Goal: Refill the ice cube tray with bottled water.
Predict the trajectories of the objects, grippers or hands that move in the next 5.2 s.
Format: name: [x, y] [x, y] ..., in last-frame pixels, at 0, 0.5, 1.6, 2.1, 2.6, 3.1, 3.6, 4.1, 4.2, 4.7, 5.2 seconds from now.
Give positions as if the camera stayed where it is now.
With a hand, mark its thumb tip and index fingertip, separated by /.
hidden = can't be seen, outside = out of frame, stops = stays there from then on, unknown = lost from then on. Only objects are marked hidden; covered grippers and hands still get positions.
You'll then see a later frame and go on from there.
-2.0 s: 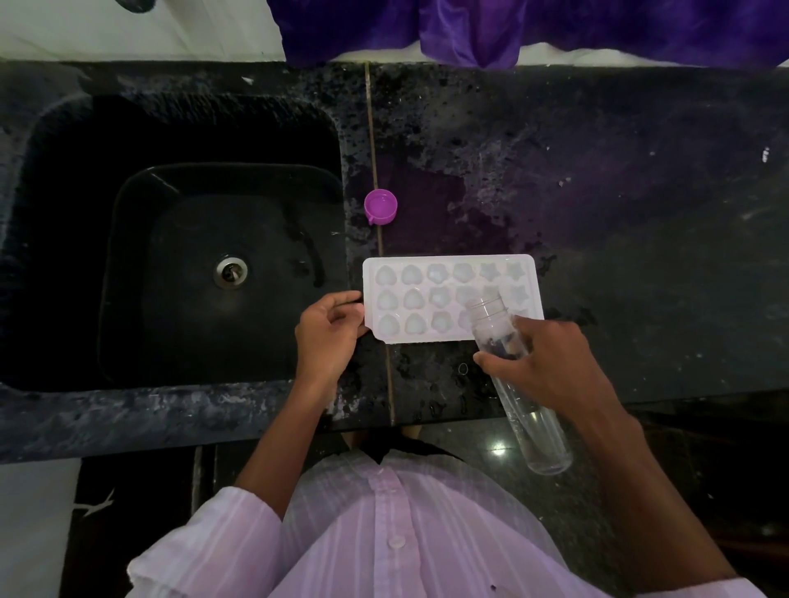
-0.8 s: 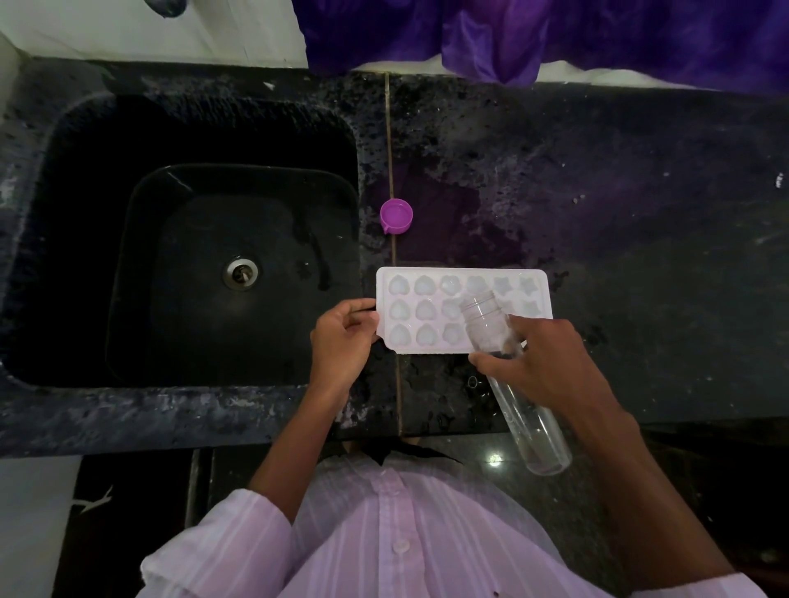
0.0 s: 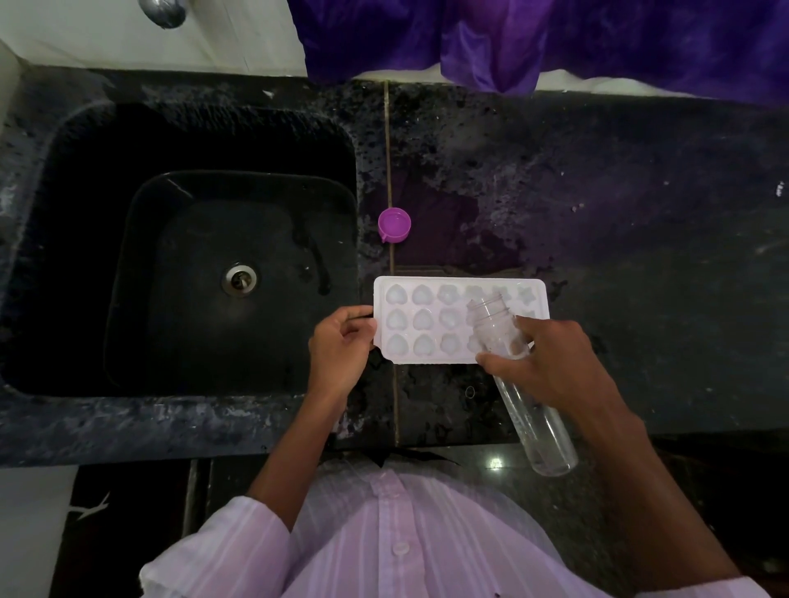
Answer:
clear plastic water bottle: [523, 386] [545, 389] [578, 390] [582, 391] [569, 393] [545, 395] [519, 406] [515, 420] [522, 420] [566, 389] [477, 321]
left hand: [369, 324]/[374, 312] [368, 322]/[376, 310] [370, 323]/[377, 312] [370, 322]/[375, 312] [367, 324]/[372, 313] [369, 326]/[372, 315] [368, 324]/[372, 315] [367, 325]/[372, 315] [369, 325]/[372, 315] [375, 308]/[385, 296] [490, 353]/[473, 289]
right hand: [479, 351]/[508, 341] [499, 352]/[531, 351] [532, 353]/[572, 358] [538, 353]/[574, 357] [523, 357]/[563, 362] [501, 360]/[532, 356] [473, 374]/[501, 369] [469, 387]/[508, 385] [473, 390]/[514, 387] [533, 362]/[561, 355] [453, 318]/[464, 281]

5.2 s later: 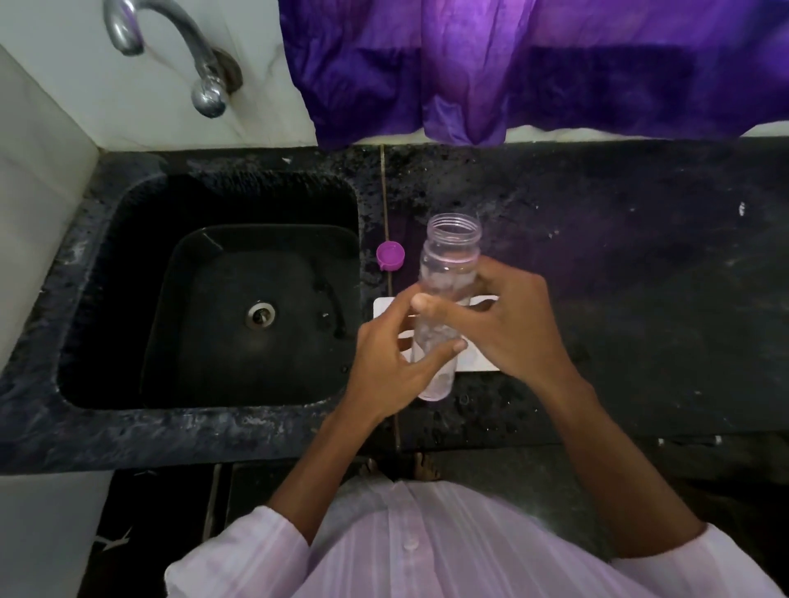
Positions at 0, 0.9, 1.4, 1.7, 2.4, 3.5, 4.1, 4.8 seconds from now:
clear plastic water bottle: [444, 308] [305, 310] [284, 283] [262, 284] [220, 287] [260, 285] [283, 275] [296, 261]
magenta bottle cap: [390, 255] [367, 230] [280, 223] [258, 224] [186, 234] [237, 236] [267, 218] [265, 197]
left hand: [461, 339]/[442, 286] [335, 326]/[291, 295] [311, 301]/[275, 259] [286, 301]/[249, 252] [241, 303]/[204, 252] [276, 303]/[247, 253] [303, 290]/[273, 245] [316, 273]/[286, 239]
right hand: [419, 301]/[429, 275] [357, 222]/[369, 218] [275, 249]/[281, 216] [222, 242]/[261, 209] [135, 262]/[191, 207] [250, 258]/[182, 217] [240, 260]/[246, 213] [234, 249]/[242, 162]

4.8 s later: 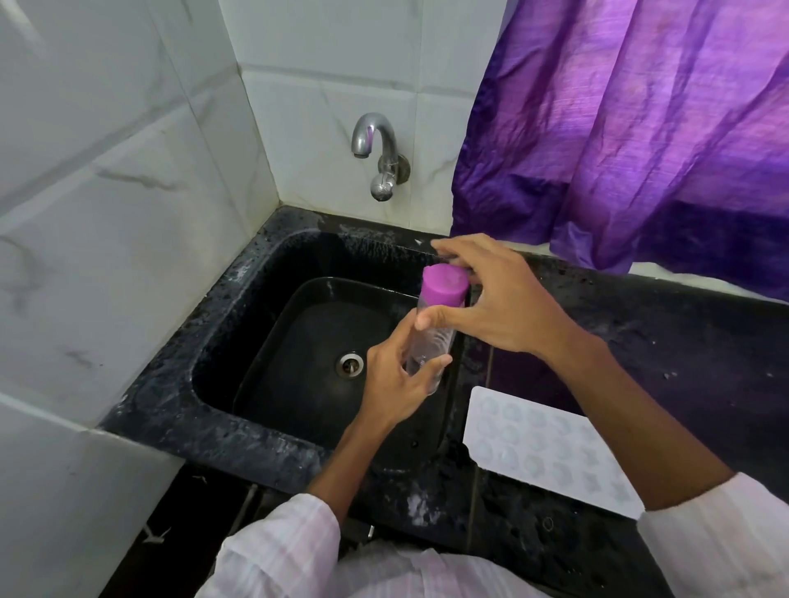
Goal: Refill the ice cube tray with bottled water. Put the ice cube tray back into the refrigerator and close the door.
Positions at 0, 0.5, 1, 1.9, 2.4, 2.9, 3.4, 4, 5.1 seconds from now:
clear plastic water bottle: [432, 335] [420, 325] [395, 320] [376, 329] [406, 326] [459, 316] [502, 312] [515, 312] [517, 313]
magenta bottle cap: [444, 284] [428, 274] [393, 272] [356, 288] [396, 285] [471, 275] [522, 270] [531, 275] [533, 275]
left hand: [447, 351]/[429, 314] [439, 341]/[417, 298] [412, 338]/[398, 298] [391, 350]/[382, 306] [420, 346]/[410, 303] [471, 336]/[458, 299] [513, 327]/[498, 296] [524, 332]/[506, 299] [467, 412]/[468, 398]
right hand: [415, 319]/[427, 251] [419, 293]/[460, 296] [395, 311]/[404, 255] [354, 321]/[360, 255] [393, 321]/[397, 258] [454, 306]/[455, 252] [499, 294]/[506, 248] [539, 308]/[559, 263] [640, 465]/[634, 450]

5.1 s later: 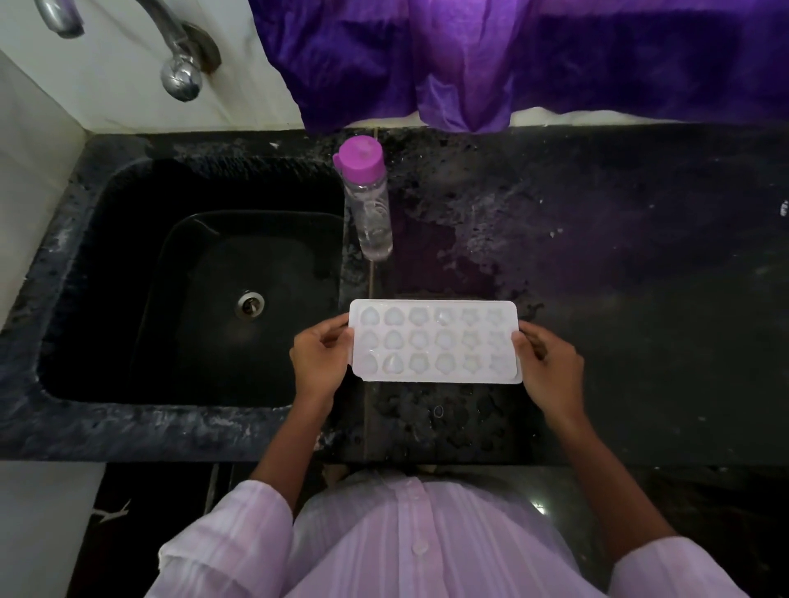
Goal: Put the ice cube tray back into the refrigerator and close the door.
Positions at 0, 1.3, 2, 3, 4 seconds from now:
white ice cube tray: [434, 340] [459, 467] outside outside hidden
left hand: [348, 330]/[348, 315] [400, 390]/[409, 374] outside outside unknown
right hand: [518, 336]/[515, 322] [543, 568]/[557, 547] outside outside unknown

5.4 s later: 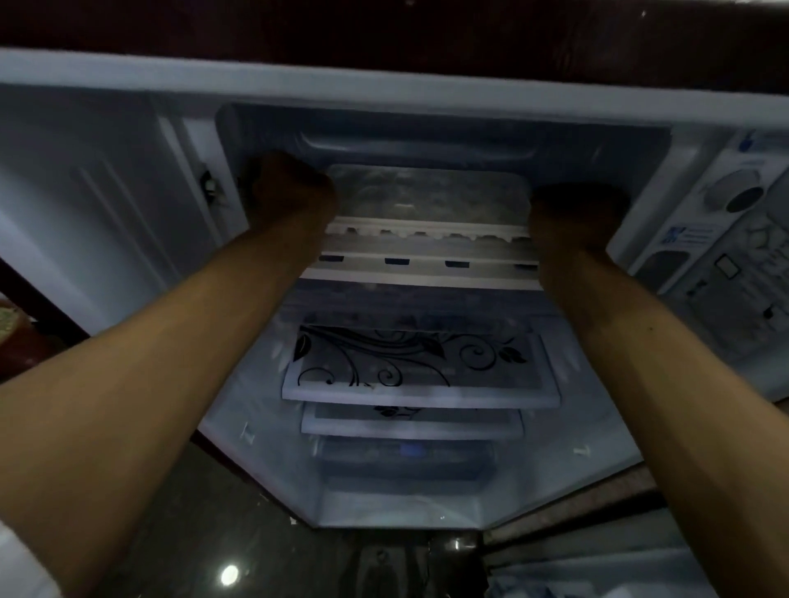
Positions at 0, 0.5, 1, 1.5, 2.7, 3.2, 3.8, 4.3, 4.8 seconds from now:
maroon refrigerator door: [604, 561] [604, 561] [604, 561] [604, 561] [604, 561] [604, 561] outside outside outside

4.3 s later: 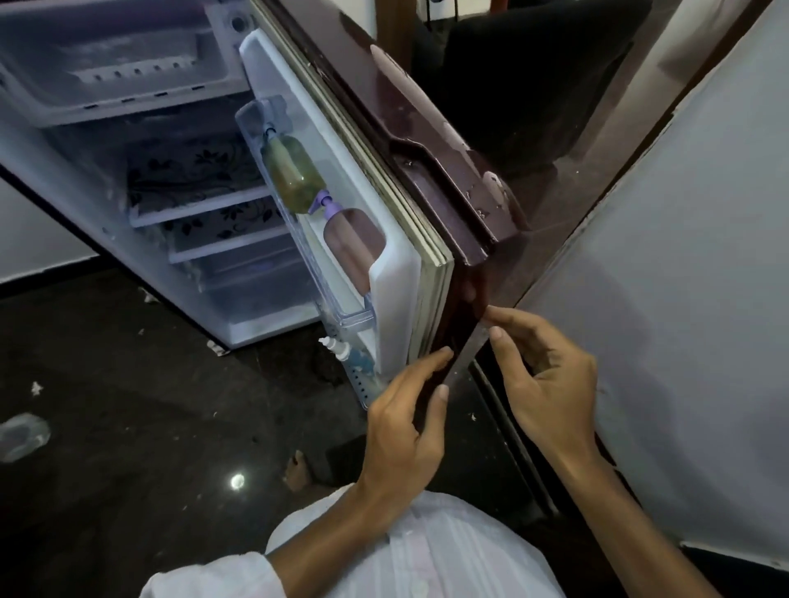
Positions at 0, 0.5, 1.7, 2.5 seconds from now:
maroon refrigerator door: [370, 222] [309, 233] [283, 181] [285, 158]
left hand: [439, 383]/[442, 348] [359, 403]/[348, 362] [61, 308]/[50, 294] outside
right hand: [496, 331]/[491, 308] [387, 330]/[404, 279] [31, 294]/[29, 286] outside

